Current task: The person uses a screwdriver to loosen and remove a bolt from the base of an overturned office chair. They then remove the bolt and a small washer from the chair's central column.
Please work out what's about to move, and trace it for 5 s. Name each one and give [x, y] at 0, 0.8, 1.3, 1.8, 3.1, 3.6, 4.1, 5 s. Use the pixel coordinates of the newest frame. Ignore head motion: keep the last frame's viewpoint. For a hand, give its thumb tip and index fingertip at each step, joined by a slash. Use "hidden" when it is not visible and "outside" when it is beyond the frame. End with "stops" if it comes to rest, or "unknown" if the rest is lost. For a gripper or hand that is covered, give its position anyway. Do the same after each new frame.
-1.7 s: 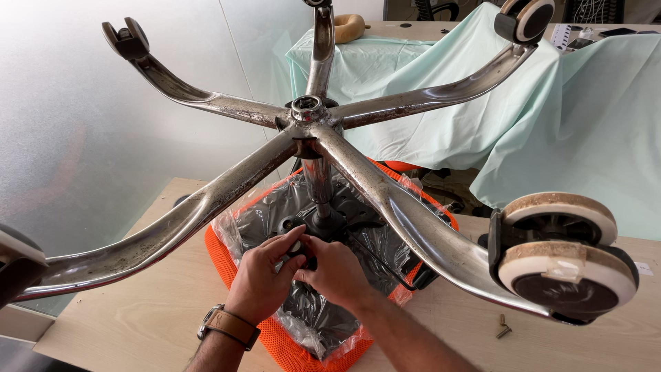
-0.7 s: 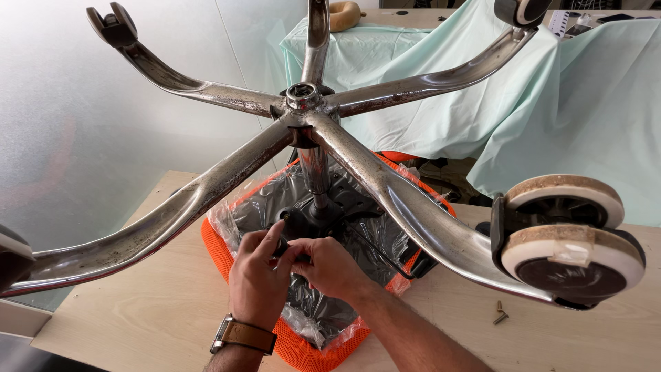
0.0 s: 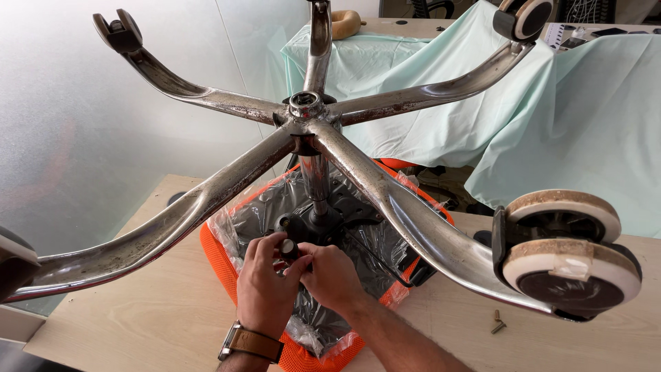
left hand: [305, 257]/[282, 235] [307, 254]/[286, 240] [302, 255]/[289, 235] [300, 255]/[289, 234] [310, 251]/[295, 231] [308, 253]/[299, 231] [304, 250]/[292, 223] [302, 258]/[295, 219]
right hand: [297, 263]/[291, 256] [294, 269]/[297, 262] [291, 273]/[289, 259] [290, 275]/[290, 263] [295, 267]/[304, 252] [297, 270]/[302, 261] [296, 270]/[295, 251] [297, 279]/[290, 251]

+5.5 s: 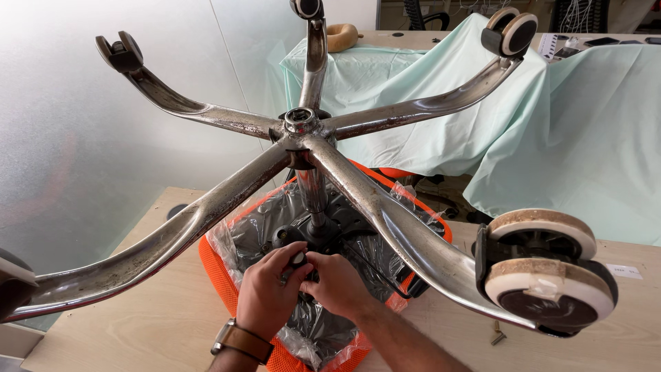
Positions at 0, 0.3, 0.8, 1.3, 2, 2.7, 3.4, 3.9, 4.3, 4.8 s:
red and black screwdriver: [299, 261] [295, 256] [285, 257] [282, 259] [293, 256] [286, 250] [288, 254] [283, 252] [291, 249] [299, 254]
left hand: [308, 267]/[303, 245] [303, 262]/[294, 231] [294, 262]/[288, 239] [298, 262]/[286, 243] [304, 260]/[302, 241] [297, 257]/[281, 234] [297, 260]/[283, 246] [295, 252]/[279, 238] [295, 257]/[291, 229] [310, 260]/[312, 238]
right hand: [296, 284]/[303, 271] [295, 282]/[303, 274] [289, 281]/[291, 272] [290, 286]/[288, 268] [290, 277]/[292, 264] [289, 274]/[295, 263] [289, 279]/[294, 268] [288, 271]/[291, 258] [290, 277]/[293, 270] [298, 280]/[300, 273]

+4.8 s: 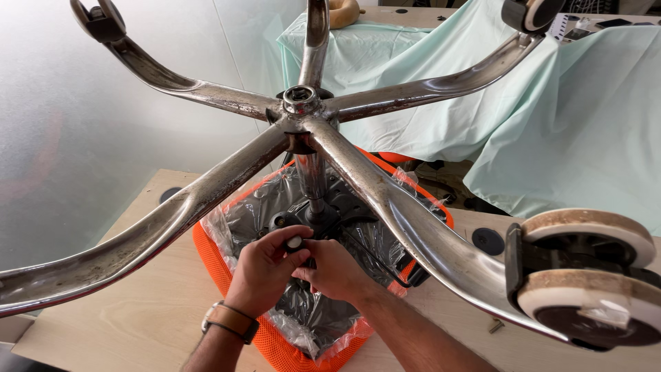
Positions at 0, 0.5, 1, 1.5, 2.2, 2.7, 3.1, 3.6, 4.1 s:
red and black screwdriver: [296, 246] [288, 246] [290, 246] [284, 247] [287, 252] [288, 256] [290, 255] [296, 256] [305, 265]
left hand: [309, 253]/[310, 230] [295, 253]/[300, 229] [301, 248]/[291, 223] [291, 251]/[288, 226] [293, 250]/[288, 215] [303, 257]/[298, 241] [299, 258]/[289, 242] [299, 265]/[299, 235] [317, 266]/[307, 240]
right hand: [295, 273]/[297, 265] [292, 277]/[294, 263] [293, 265]/[300, 253] [284, 269]/[286, 253] [284, 273]/[287, 261] [287, 278]/[288, 271] [289, 275]/[292, 264] [295, 273]/[297, 270] [302, 272]/[299, 269]

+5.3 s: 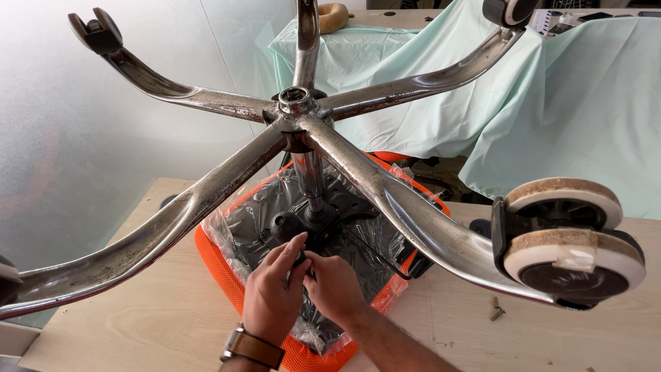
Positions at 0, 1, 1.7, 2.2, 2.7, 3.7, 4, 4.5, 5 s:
orange office chair with chrome wheeled base: [308, 167] [308, 167] [308, 156] [291, 179] [267, 182] [226, 184] [231, 184] [238, 177] [238, 177]
red and black screwdriver: [301, 260] [232, 280] hidden hidden [262, 335] [230, 333] [226, 328] [249, 270] [278, 244]
left hand: [305, 258]/[303, 231] [212, 247]/[213, 242] [285, 317]/[244, 292] [232, 320]/[214, 294] [286, 320]/[277, 322] [248, 323]/[235, 328] [243, 322]/[226, 320] [232, 238]/[223, 213] [270, 225]/[264, 211]
right hand: [299, 268]/[301, 264] [361, 237]/[379, 216] [398, 223]/[408, 210] [377, 281]/[399, 279] [373, 277]/[397, 260] [353, 315]/[378, 318] [345, 298]/[387, 290] [310, 288]/[313, 264] [315, 271]/[309, 255]

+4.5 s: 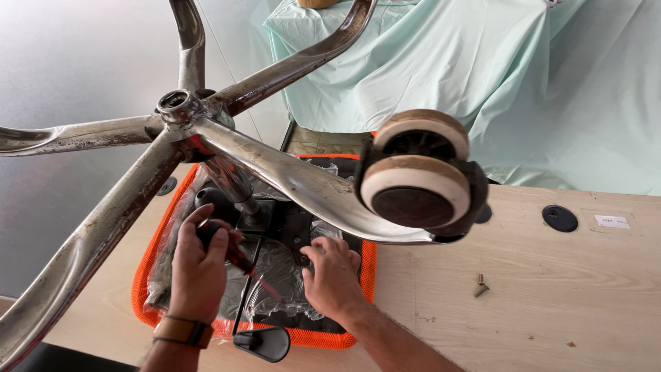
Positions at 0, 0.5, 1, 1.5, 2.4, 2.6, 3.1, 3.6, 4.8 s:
orange office chair with chrome wheeled base: [224, 174] [224, 174] [224, 174] [224, 174] [224, 174] [221, 176] [230, 173] [221, 184] [201, 188]
red and black screwdriver: [241, 260] [269, 234] [282, 226] [297, 232] [267, 239] [244, 258] hidden hidden hidden
left hand: [223, 231]/[213, 208] [258, 219]/[252, 205] [290, 220]/[277, 203] [294, 215]/[291, 203] [281, 221]/[262, 226] [182, 229]/[194, 234] [259, 292]/[246, 293] [205, 294]/[197, 290] [147, 334]/[132, 316]
right hand: [302, 275]/[305, 252] [307, 258]/[301, 243] [298, 248]/[296, 244] [294, 253]/[301, 246] [323, 241]/[328, 227] [353, 226]/[362, 217] [357, 233]/[362, 234] [321, 297]/[337, 296] [351, 275]/[357, 283]

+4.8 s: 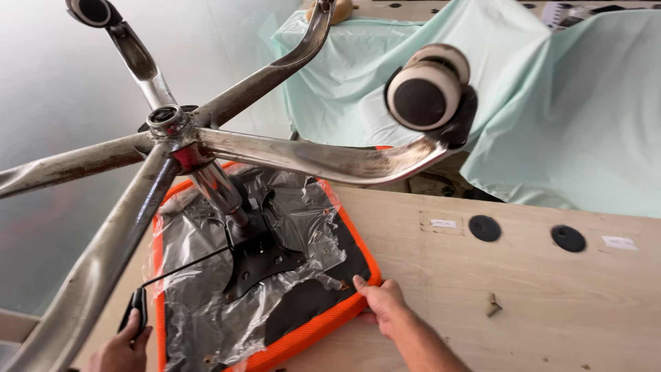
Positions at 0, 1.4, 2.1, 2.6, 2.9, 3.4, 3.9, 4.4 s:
orange office chair with chrome wheeled base: [214, 186] [221, 174] stops
red and black screwdriver: hidden [260, 238] [273, 237] [275, 234] [276, 235] [291, 230] [284, 232] [284, 234]
left hand: [150, 329]/[136, 312] [254, 219]/[248, 197] [274, 223]/[272, 195] [273, 221]/[273, 194] [274, 221]/[273, 191] [289, 215]/[297, 203] [279, 215]/[290, 202] [279, 218]/[290, 207]
right hand: [354, 276]/[359, 285] [303, 259]/[300, 247] [283, 255]/[283, 249] [286, 255]/[285, 248] [287, 254]/[287, 248] [287, 253]/[290, 254] stops

